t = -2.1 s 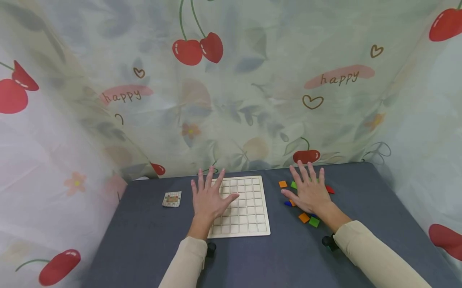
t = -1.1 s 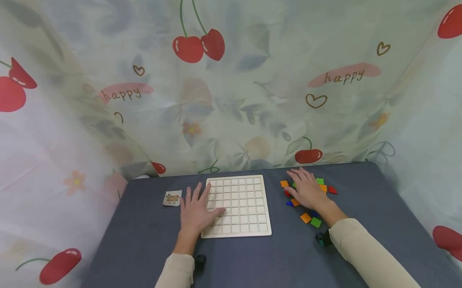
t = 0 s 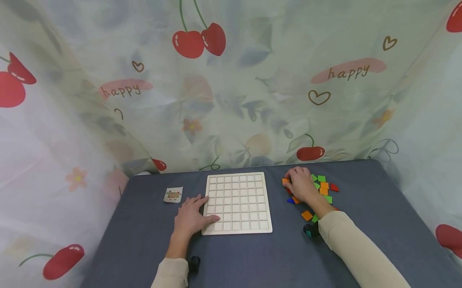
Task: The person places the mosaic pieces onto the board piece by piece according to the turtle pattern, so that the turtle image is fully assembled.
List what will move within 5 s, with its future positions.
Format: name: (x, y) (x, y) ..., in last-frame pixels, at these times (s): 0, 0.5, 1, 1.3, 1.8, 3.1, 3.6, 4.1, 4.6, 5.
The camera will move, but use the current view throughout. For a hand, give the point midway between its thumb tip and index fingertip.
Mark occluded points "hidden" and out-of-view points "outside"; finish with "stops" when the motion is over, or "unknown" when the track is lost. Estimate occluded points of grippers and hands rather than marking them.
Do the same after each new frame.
orange square tile: (285, 182) (279, 181) (271, 182) (262, 182) (244, 183) (210, 192) stops
right hand: (283, 180) (278, 180) (269, 180) (261, 181) (243, 182) (211, 191) (212, 191) (212, 190) (214, 188) (227, 188)

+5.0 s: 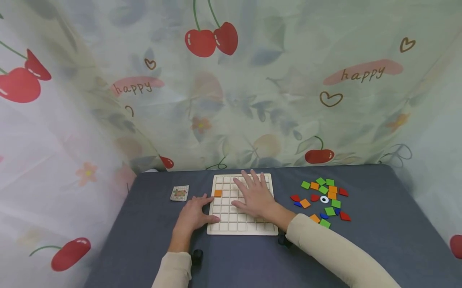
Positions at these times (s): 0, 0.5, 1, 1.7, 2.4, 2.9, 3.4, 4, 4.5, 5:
red quarter-circle tile: (295, 198) (295, 198) (295, 198) (295, 198) (291, 196) (286, 193) (269, 193) (251, 188) (235, 185) (227, 183)
right hand: (233, 188) (254, 186) (274, 192) (293, 195) (290, 196) (280, 190) (266, 190) (247, 187) (233, 181) (226, 180)

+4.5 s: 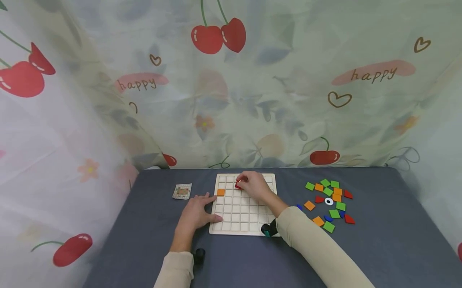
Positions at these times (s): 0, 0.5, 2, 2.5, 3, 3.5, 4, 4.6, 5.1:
red quarter-circle tile: (238, 185) (230, 183) stops
orange square tile: (310, 206) (310, 206) (310, 206) (310, 206) (310, 205) (310, 205) (310, 205) (305, 199) (287, 195)
right hand: (237, 181) (229, 179) (231, 181) (243, 187) (267, 190) (289, 196) (305, 202) (302, 198) (284, 194)

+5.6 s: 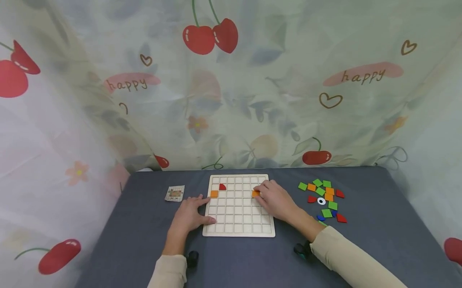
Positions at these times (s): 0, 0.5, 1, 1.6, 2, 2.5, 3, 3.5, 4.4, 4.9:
orange square tile: (256, 194) (239, 192) (226, 193) (222, 193) stops
right hand: (254, 192) (238, 190) (226, 191) (223, 192) (223, 192) (225, 186) (238, 188) (260, 184) (293, 184) (297, 186)

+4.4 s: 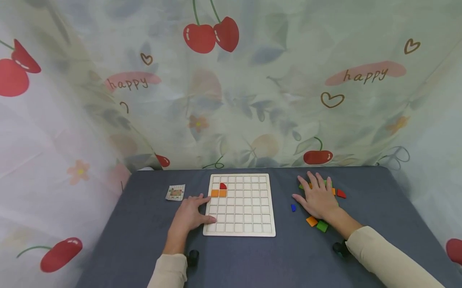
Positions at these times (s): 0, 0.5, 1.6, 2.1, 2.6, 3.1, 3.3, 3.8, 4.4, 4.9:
green square tile: (301, 186) (301, 187) (270, 187) (250, 191) (228, 195) (223, 200) stops
right hand: (294, 184) (298, 186) (268, 186) (247, 191) (227, 195) (221, 200) (222, 200) (223, 200) (222, 192) (241, 193)

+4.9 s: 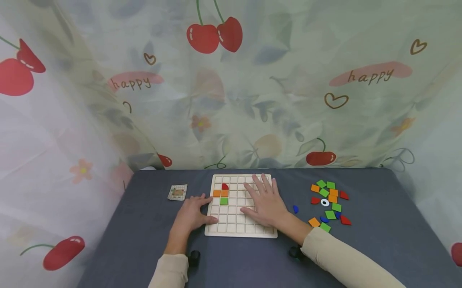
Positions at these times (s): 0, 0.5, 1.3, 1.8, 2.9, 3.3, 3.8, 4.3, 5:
blue semicircle tile: (295, 209) (295, 209) (295, 209) (295, 208) (272, 208) (257, 207) (238, 212) (231, 218) (231, 221)
right hand: (243, 194) (266, 200) (291, 205) (292, 206) (267, 208) (253, 206) (235, 211) (230, 216) (230, 218)

